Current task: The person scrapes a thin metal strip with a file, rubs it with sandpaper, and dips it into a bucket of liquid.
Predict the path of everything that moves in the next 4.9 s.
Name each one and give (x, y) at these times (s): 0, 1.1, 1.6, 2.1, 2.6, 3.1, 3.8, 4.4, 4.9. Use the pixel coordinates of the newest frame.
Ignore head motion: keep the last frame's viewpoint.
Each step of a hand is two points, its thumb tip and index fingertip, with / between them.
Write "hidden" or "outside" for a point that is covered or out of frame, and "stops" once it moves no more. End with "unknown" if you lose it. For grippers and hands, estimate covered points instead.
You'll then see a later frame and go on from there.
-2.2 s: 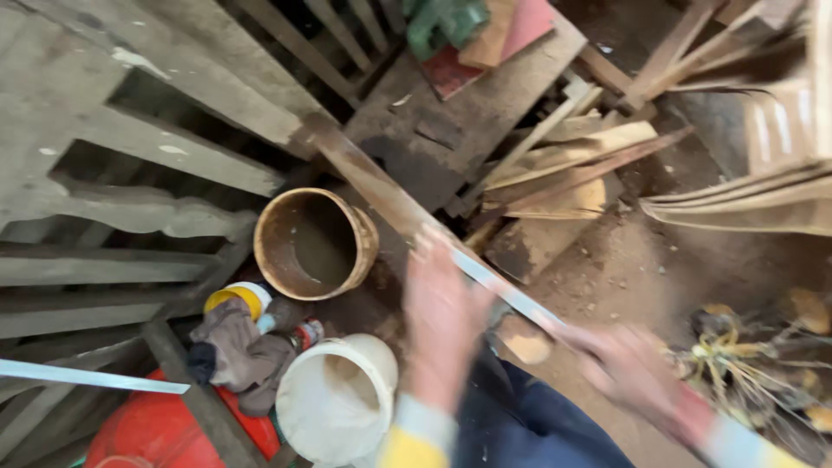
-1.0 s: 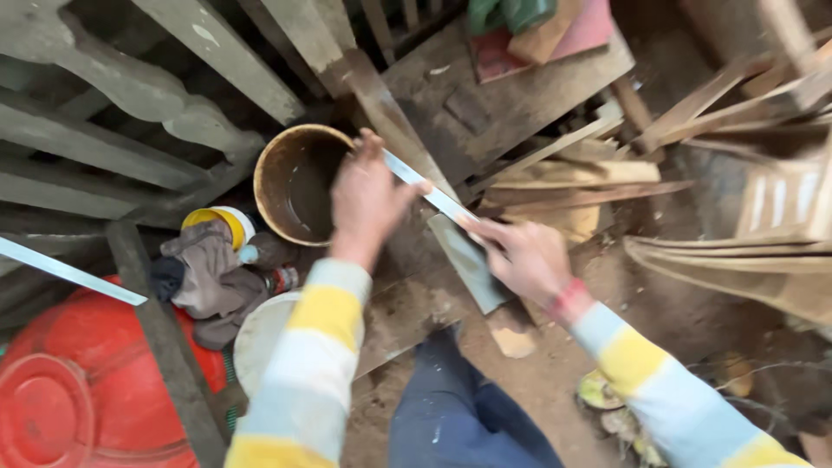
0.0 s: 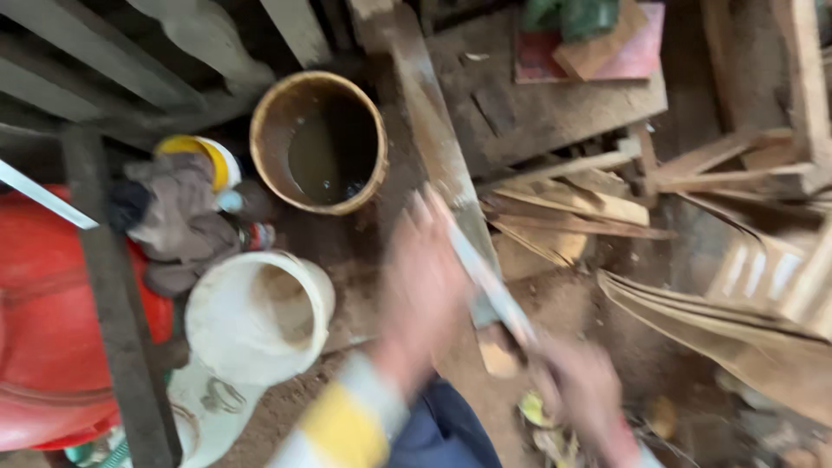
thin metal blade strip: (484, 276) (492, 295) (479, 317) (253, 190) (259, 152) (297, 160) (262, 164) (272, 177) (246, 177)
gray-green sharpening stone: (478, 283) (478, 283) (478, 283) (478, 283) (478, 283) (478, 283) (474, 273) (373, 213) (352, 174)
left hand: (472, 277)/(434, 205) (403, 198)/(437, 190) (409, 241)/(423, 228) (173, 148)/(193, 152) (265, 141)/(262, 134) (307, 154)/(302, 142) (269, 147)/(269, 135) (269, 167)/(271, 155) (251, 179)/(241, 159)
right hand: (535, 361)/(521, 345) (569, 326)/(510, 309) (553, 352)/(502, 329) (431, 202)/(423, 195) (373, 154)/(365, 157) (325, 99)/(303, 120) (446, 253)/(489, 202) (362, 202)/(388, 193) (346, 167)/(356, 148)

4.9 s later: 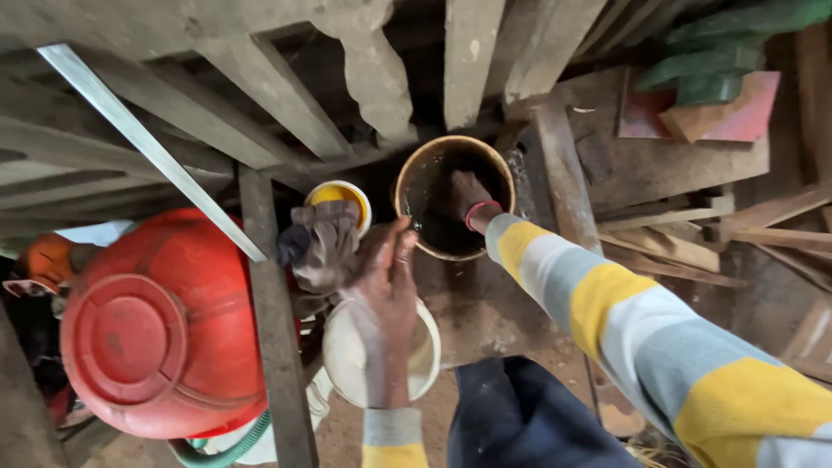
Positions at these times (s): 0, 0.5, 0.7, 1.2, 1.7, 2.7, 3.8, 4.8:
thin metal blade strip: (412, 244) (409, 260) (442, 263) (550, 277) (505, 313) (499, 291) (487, 270) (493, 261)
gray-green sharpening stone: (445, 208) (472, 228) (554, 231) (641, 315) (628, 307) (528, 293) (569, 227) (532, 249)
left hand: (408, 241)/(402, 222) (397, 256)/(390, 235) (397, 278)/(392, 254) (500, 319)/(492, 287) (472, 359)/(471, 342) (459, 337)/(453, 320) (455, 299)/(452, 282) (454, 295)/(453, 278)
right hand: (436, 198)/(446, 179) (457, 215)/(462, 204) (559, 210)/(531, 206) (661, 287)/(613, 288) (604, 312)/(600, 262) (520, 312)/(529, 252) (554, 225)/(562, 188) (533, 269)/(536, 229)

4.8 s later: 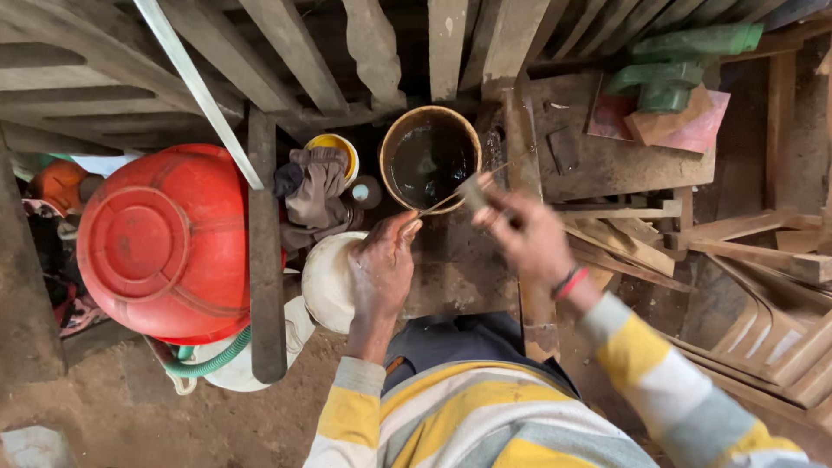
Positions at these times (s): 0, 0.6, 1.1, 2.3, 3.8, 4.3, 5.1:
thin metal blade strip: (445, 202) (445, 194) (441, 194) (453, 185) (450, 196) (465, 192) (462, 181)
gray-green sharpening stone: (484, 203) (527, 181) (526, 176) (528, 175) (495, 185) (551, 156) (544, 144)
left hand: (409, 226)/(410, 212) (393, 225)/(394, 215) (398, 215)/(391, 206) (401, 222)/(406, 211) (411, 234)/(413, 220) (409, 239)/(415, 215) (409, 226)/(412, 212)
right hand: (482, 220)/(492, 189) (515, 189)/(527, 156) (514, 183)/(527, 152) (519, 185)/(530, 157) (492, 200)/(500, 172) (531, 164)/(545, 144) (526, 155)/(536, 135)

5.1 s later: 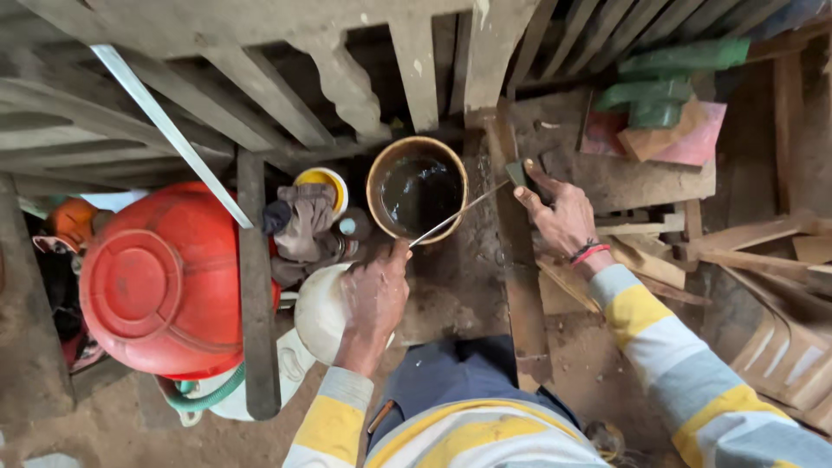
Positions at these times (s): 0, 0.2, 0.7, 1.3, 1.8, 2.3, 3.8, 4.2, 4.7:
thin metal blade strip: (450, 218) (440, 232) (435, 222) (444, 225) (442, 223) (441, 236) (445, 219) (448, 225) (452, 225)
gray-green sharpening stone: (526, 181) (473, 232) (459, 228) (520, 187) (506, 198) (465, 239) (511, 203) (556, 218) (531, 220)
left hand: (400, 264)/(402, 250) (398, 265)/(402, 247) (399, 258)/(401, 247) (400, 263)/(403, 248) (402, 265)/(408, 249) (402, 266)/(405, 243) (403, 263)/(407, 248) (403, 261)/(405, 253) (422, 256)/(413, 251)
right hand: (509, 193)/(520, 171) (472, 236)/(481, 205) (463, 249)/(469, 217) (512, 194)/(520, 172) (495, 212)/(500, 185) (460, 252)/(465, 223) (502, 219)/(509, 187) (545, 205)/(544, 191) (523, 211)/(529, 205)

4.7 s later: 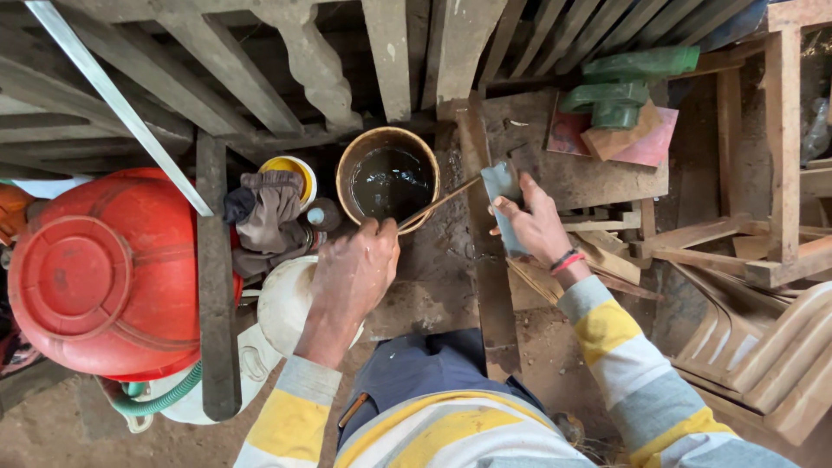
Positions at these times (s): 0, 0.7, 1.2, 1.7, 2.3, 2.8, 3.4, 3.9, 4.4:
gray-green sharpening stone: (506, 208) (493, 188) (513, 169) (488, 185) (470, 197) (492, 181) (468, 207) (440, 207) (468, 188)
right hand: (498, 198)/(504, 192) (490, 187)/(499, 182) (499, 175)/(509, 173) (484, 196)/(498, 184) (474, 205)/(485, 194) (487, 189)/(499, 177) (470, 223)/(477, 203) (453, 224)/(455, 194) (469, 200)/(475, 177)

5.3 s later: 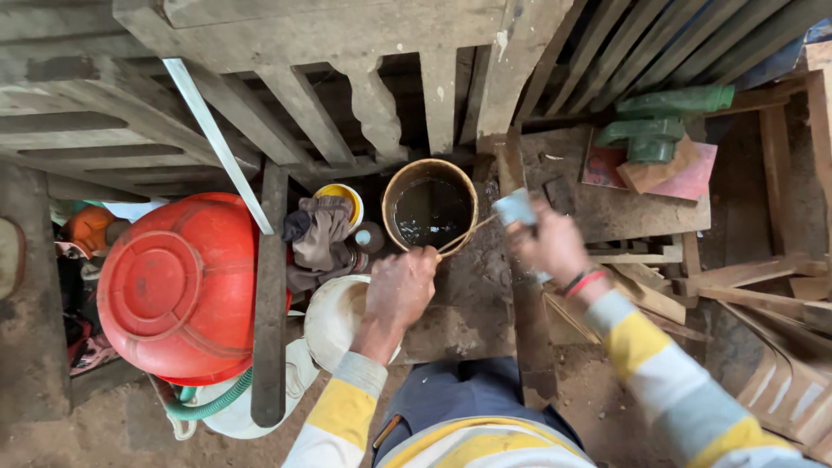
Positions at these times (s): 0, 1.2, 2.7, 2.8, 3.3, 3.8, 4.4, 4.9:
thin metal blade strip: (458, 241) (471, 239) (467, 210) (472, 212) (503, 206) (511, 226) (504, 238) (515, 242)
gray-green sharpening stone: (521, 227) (622, 207) (595, 237) (587, 252) (532, 270) (543, 275) (587, 105) (567, 222)
left hand: (431, 266)/(427, 264) (423, 250)/(407, 252) (460, 158)/(487, 162) (471, 158)/(498, 149) (501, 160)/(514, 153) (513, 176)/(524, 167) (512, 195)/(525, 183) (522, 199)/(539, 195)
right hand: (510, 220)/(523, 207) (588, 198)/(593, 193) (581, 206)/(576, 192) (579, 226)/(577, 180) (517, 281)/(529, 221) (534, 266)/(542, 209) (577, 100)/(592, 41) (570, 204)/(580, 148)

